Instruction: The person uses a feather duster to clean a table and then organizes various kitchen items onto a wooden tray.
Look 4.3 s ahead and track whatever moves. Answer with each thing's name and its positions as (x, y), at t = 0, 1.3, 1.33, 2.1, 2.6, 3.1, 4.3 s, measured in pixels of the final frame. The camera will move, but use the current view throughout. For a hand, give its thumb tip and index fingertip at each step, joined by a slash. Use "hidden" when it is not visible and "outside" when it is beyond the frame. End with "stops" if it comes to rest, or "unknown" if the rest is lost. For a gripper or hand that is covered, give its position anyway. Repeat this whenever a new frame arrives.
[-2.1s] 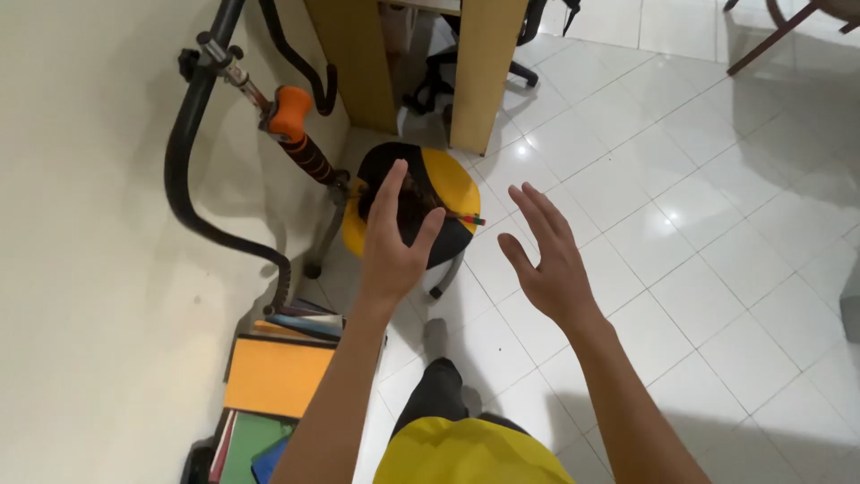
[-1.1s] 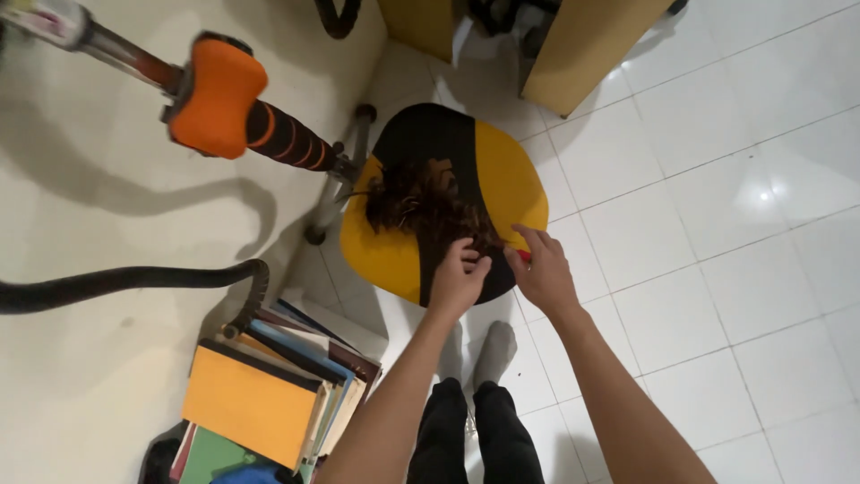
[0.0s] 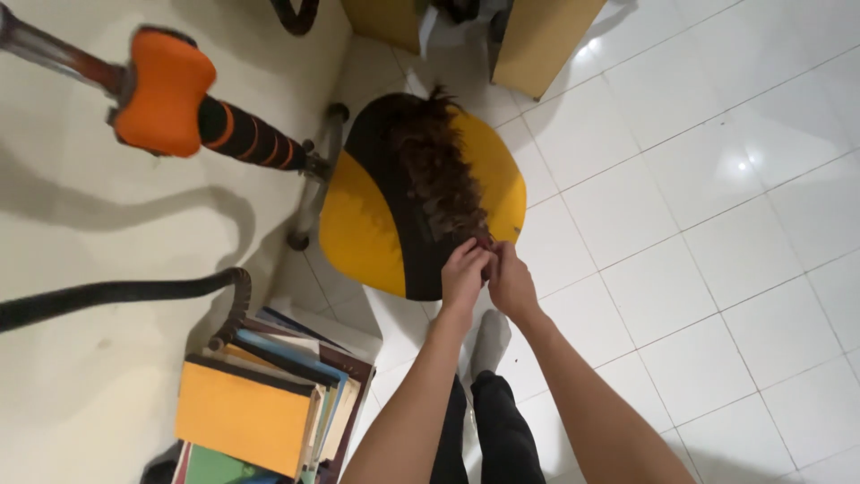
brown feather duster: (449, 186) outside outside outside outside outside outside
left hand: (486, 252)/(476, 239) outside outside outside outside outside outside
right hand: (492, 256)/(495, 250) outside outside outside outside outside outside

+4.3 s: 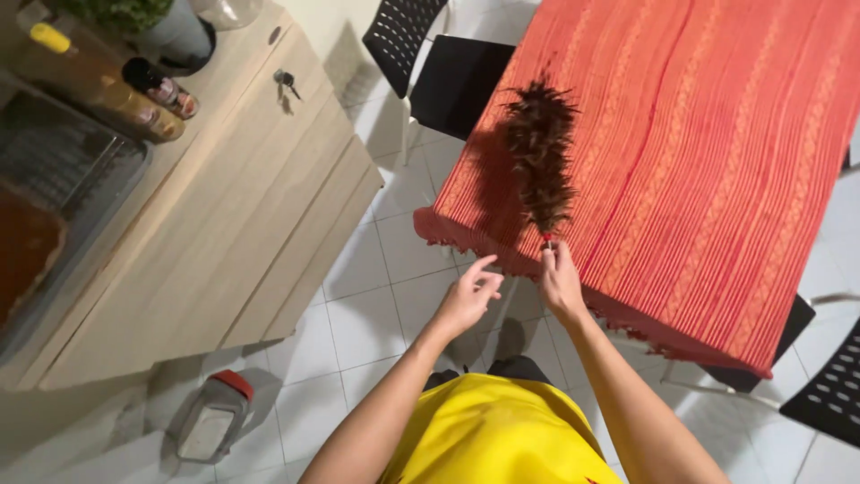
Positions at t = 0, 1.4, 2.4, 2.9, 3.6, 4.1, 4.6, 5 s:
brown feather duster: (543, 172) (529, 201) (594, 247) (732, 343) (701, 308) (814, 322) (622, 196) (723, 230)
left hand: (497, 280)/(494, 258) (467, 250)/(468, 244) (527, 280)/(529, 275) (589, 301)/(590, 295) (670, 345)/(666, 336) (679, 335)/(675, 329) (625, 248)/(625, 245) (622, 212)/(621, 214)
right hand: (547, 249)/(544, 248) (538, 266)/(547, 256) (577, 321)/(585, 321) (669, 388)/(675, 389) (677, 391)/(682, 385) (755, 377)/(755, 375) (621, 270)/(621, 271) (692, 290)/(697, 293)

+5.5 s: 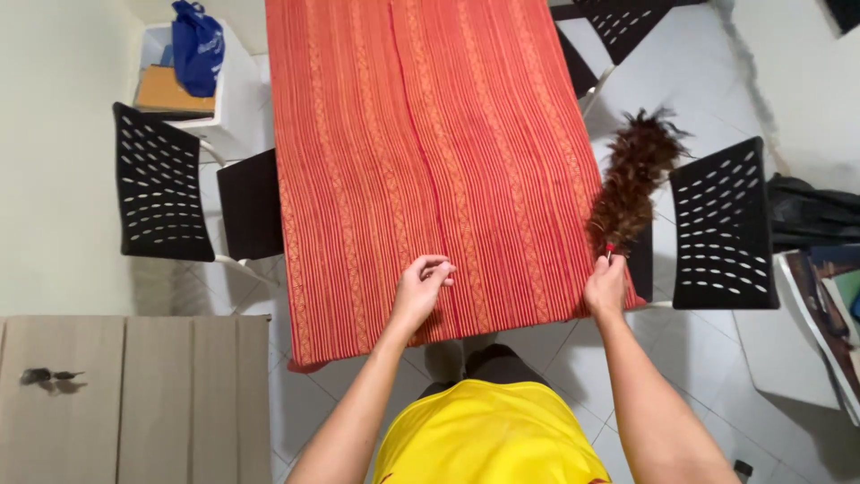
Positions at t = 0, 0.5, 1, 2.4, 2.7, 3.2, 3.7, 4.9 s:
brown feather duster: (629, 194) (486, 170) (352, 211) (367, 119) (385, 121) (254, 211) (364, 86) (342, 48)
left hand: (444, 264)/(447, 260) (441, 247)/(443, 244) (396, 235)/(399, 230) (300, 212)/(309, 209) (310, 198)/(317, 197) (310, 188)/(316, 186) (289, 143)/(289, 141) (311, 128)/(292, 103)
right hand: (605, 258)/(611, 260) (499, 228)/(506, 224) (415, 271)/(418, 261) (382, 195)/(391, 189) (398, 189)/(409, 182) (315, 255)/(323, 251) (381, 154)/(391, 151) (355, 109)/(364, 111)

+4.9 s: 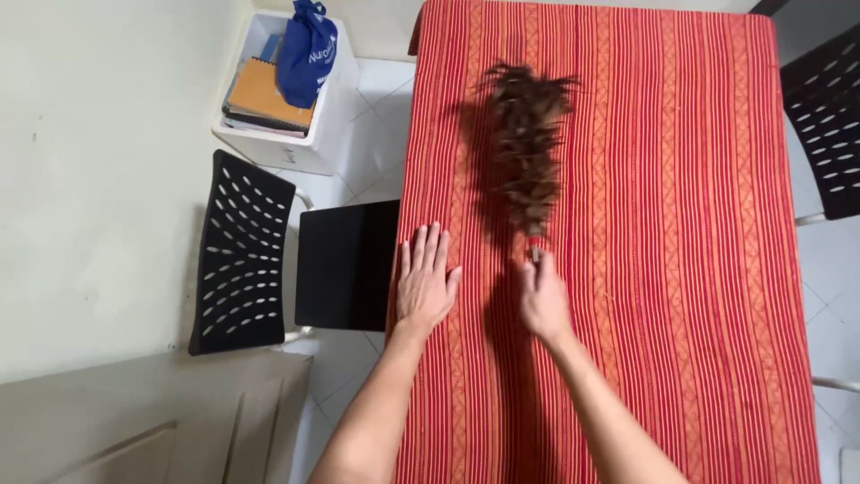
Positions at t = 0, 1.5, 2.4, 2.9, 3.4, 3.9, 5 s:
brown feather duster: (529, 164) (549, 131) (539, 120) (428, 157) (543, 114) (560, 82) (466, 92)
left hand: (460, 269)/(442, 230) (462, 265)/(443, 223) (461, 268)/(440, 227) (456, 268)/(440, 223) (464, 219)/(444, 178) (461, 232)/(441, 190) (457, 237)/(441, 190)
right hand: (529, 261)/(533, 251) (556, 214)/(558, 205) (542, 202)/(544, 194) (461, 237)/(458, 220) (554, 207)/(561, 187) (552, 166)/(569, 149) (476, 177)/(480, 155)

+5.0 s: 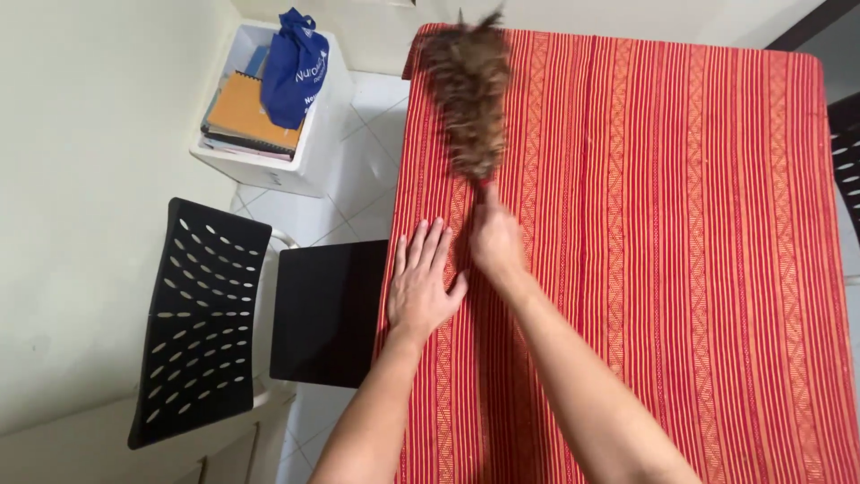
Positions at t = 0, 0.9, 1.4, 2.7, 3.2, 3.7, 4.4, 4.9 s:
brown feather duster: (472, 118) (478, 110) (460, 151) (797, 275) outside (790, 292) (782, 311) outside
left hand: (462, 275)/(445, 225) (464, 266)/(446, 218) (475, 253)/(450, 219) (711, 344)/(697, 294) (719, 344)/(706, 293) (713, 345)/(702, 294) (707, 347)/(697, 299) (699, 348)/(686, 302)
right hand: (482, 210)/(486, 185) (494, 199)/(504, 176) (494, 253)/(499, 223) (804, 378)/(814, 345) outside (791, 406)/(810, 368) (773, 421)/(800, 390) outside

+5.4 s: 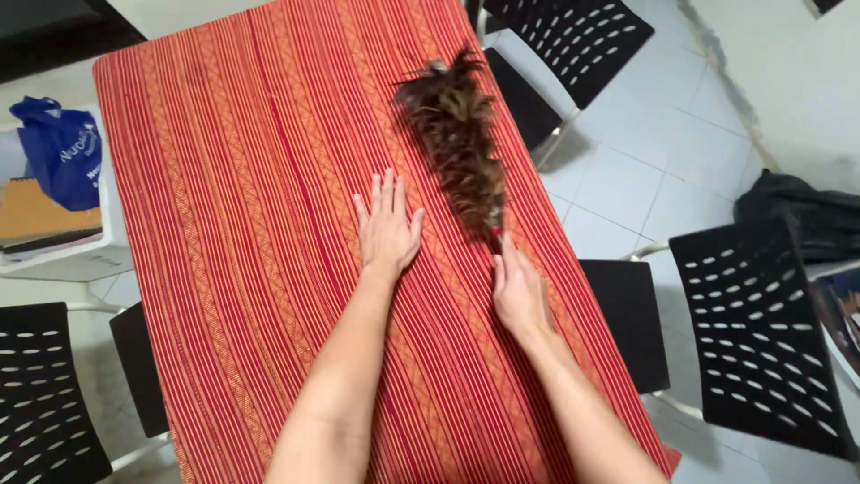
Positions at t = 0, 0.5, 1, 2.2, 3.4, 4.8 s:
brown feather duster: (464, 161) (493, 106) (425, 59) outside (410, 83) (578, 239)
left hand: (422, 209)/(396, 174) (407, 180)/(385, 149) (396, 116)/(371, 83) (388, 74)/(367, 49) (387, 108)/(371, 75) (469, 380)/(442, 323)
right hand: (501, 257)/(510, 227) (512, 195)/(523, 167) (458, 146)/(468, 120) (411, 69)/(418, 41) (453, 173)/(458, 142) (579, 340)/(594, 309)

